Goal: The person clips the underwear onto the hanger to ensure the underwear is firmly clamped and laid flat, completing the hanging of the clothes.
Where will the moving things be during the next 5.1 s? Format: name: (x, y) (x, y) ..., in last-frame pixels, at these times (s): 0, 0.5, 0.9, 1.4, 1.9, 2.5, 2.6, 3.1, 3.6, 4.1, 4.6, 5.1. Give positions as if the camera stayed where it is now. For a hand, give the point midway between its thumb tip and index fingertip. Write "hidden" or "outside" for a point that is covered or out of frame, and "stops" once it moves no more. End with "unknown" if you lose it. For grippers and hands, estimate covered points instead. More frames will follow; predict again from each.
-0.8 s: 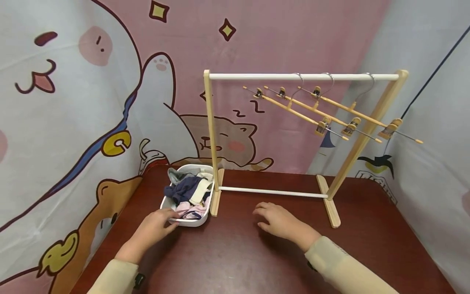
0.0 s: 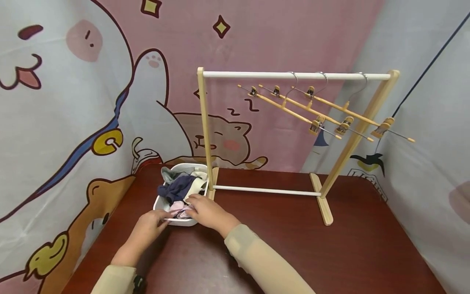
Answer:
pink underwear with navy trim: (180, 210) (178, 210) (180, 210) (183, 206) (187, 186) (207, 180) (210, 180) (230, 185) (247, 187) (263, 196) (266, 207) (261, 220)
right hand: (191, 206) (191, 214) (192, 208) (197, 196) (208, 175) (227, 170) (231, 171) (250, 177) (270, 181) (286, 190) (285, 202) (279, 220)

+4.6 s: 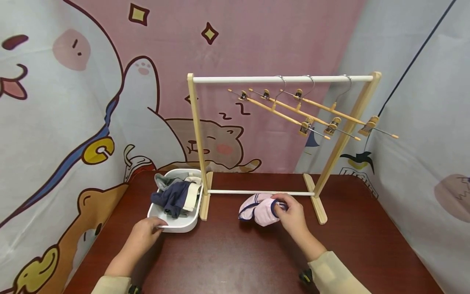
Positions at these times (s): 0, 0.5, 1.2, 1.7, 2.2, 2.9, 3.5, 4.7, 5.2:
pink underwear with navy trim: (260, 209) (256, 222) (260, 227) (260, 227) (260, 228) (259, 230) (256, 232) (250, 226) (255, 226)
left hand: (168, 229) (168, 229) (176, 223) (218, 222) (244, 214) (246, 214) (245, 221) (225, 202) (223, 201)
right hand: (279, 202) (274, 221) (287, 222) (289, 220) (284, 223) (285, 224) (284, 224) (290, 221) (297, 210)

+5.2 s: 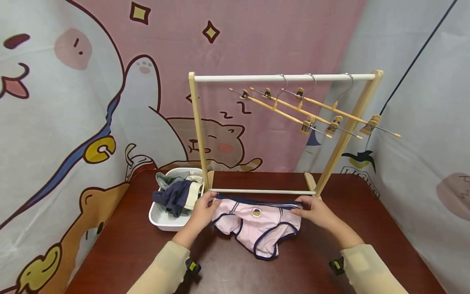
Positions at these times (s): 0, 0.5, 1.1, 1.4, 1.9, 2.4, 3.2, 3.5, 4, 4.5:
pink underwear with navy trim: (256, 225) (254, 222) (254, 220) (258, 213) (263, 218) (259, 233) (256, 236) (256, 237) (255, 233) (256, 233)
left hand: (225, 200) (218, 195) (219, 195) (219, 191) (221, 192) (221, 213) (227, 209) (239, 221) (238, 222) (227, 230)
right hand: (298, 209) (303, 207) (307, 202) (313, 192) (315, 190) (303, 212) (297, 212) (284, 223) (285, 225) (302, 225)

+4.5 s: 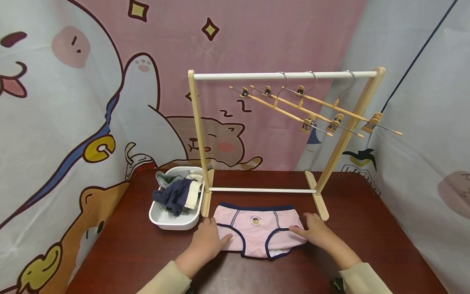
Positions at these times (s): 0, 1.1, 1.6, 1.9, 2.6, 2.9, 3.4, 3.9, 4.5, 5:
left hand: (227, 229) (229, 223) (228, 238) (227, 228) (231, 231) (243, 223) (255, 235) (258, 237) (258, 236) (228, 178)
right hand: (302, 224) (300, 224) (304, 237) (303, 229) (297, 223) (284, 227) (280, 233) unknown

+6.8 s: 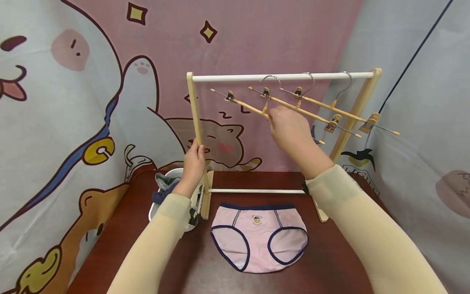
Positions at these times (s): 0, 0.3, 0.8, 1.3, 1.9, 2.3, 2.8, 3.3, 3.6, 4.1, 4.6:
wooden clip hanger: (265, 114) (265, 125) (265, 143) (262, 161) (261, 189) (261, 196) (257, 200) stops
right hand: (274, 118) (274, 128) (273, 146) (271, 164) (270, 191) (269, 198) (266, 201) (265, 202) (265, 203) stops

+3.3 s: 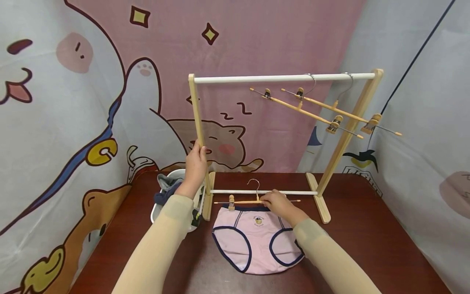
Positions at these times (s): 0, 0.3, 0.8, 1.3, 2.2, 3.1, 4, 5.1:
left hand: (210, 146) (210, 146) (210, 145) (210, 145) (210, 144) (229, 202) (226, 210) (230, 205)
right hand: (267, 202) (267, 204) (267, 205) (270, 205) (289, 192) (256, 204) (239, 200) (239, 194)

